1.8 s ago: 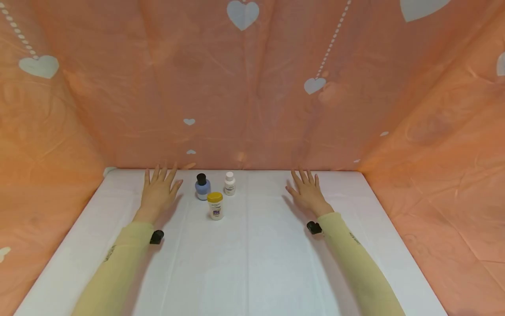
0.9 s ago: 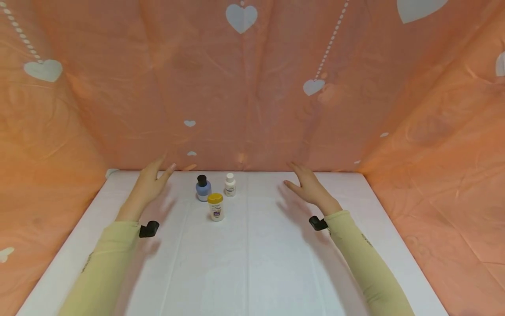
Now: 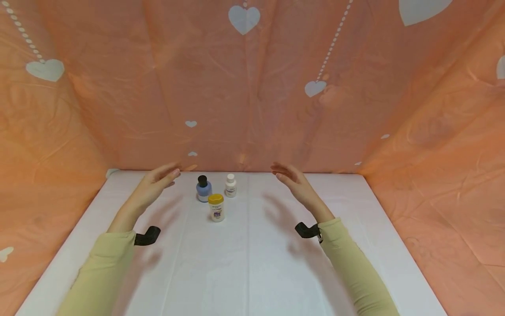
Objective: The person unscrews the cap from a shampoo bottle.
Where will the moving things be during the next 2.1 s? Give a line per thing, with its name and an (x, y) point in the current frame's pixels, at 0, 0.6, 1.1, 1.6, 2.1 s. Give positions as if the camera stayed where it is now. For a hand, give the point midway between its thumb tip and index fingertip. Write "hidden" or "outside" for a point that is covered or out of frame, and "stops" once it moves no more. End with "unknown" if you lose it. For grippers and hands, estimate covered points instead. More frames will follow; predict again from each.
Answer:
left hand: (176, 167) (196, 188) (205, 201) (213, 207) (215, 208)
right hand: (272, 169) (252, 185) (239, 190) (229, 194) (221, 199)

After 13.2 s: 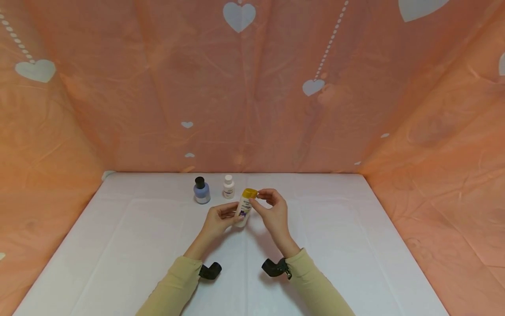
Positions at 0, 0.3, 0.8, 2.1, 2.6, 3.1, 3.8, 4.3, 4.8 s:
yellow bottle cap: (249, 193) (251, 194) (253, 195) (251, 193) (251, 192) (253, 195) (258, 195) (266, 191) (284, 192)
right hand: (251, 196) (249, 195) (248, 196) (254, 195) (251, 196) (249, 197) (251, 195) (261, 192) (274, 192)

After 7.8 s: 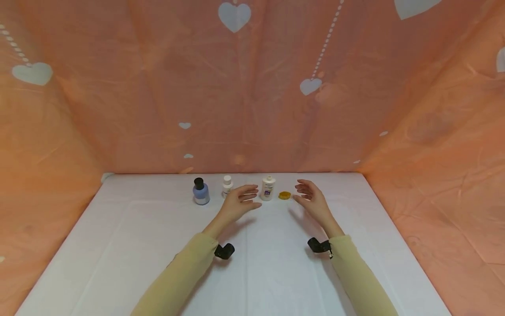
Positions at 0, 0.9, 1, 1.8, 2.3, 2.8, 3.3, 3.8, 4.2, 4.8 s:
left hand: (256, 195) (222, 202) (220, 202) (219, 197) (223, 194) (223, 194) (224, 190) (226, 188) (228, 189) (232, 196)
right hand: (293, 189) (262, 187) (257, 188) (235, 191) (234, 187) (231, 184) (228, 183) (228, 182) (226, 181) (229, 187)

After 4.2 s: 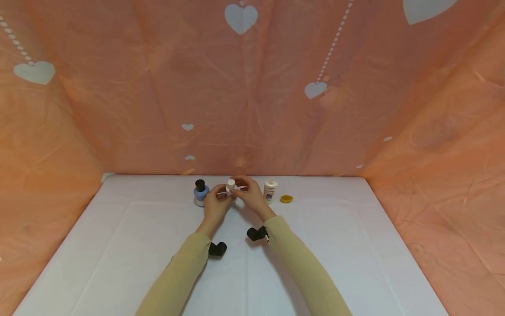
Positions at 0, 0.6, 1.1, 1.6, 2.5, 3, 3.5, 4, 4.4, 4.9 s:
small white pill bottle: (231, 189) (236, 195) (243, 203) (250, 211) (257, 218) stops
left hand: (229, 192) (234, 199) (239, 207) (244, 216) (250, 223) stops
right hand: (228, 184) (231, 190) (240, 198) (249, 206) (258, 211) stops

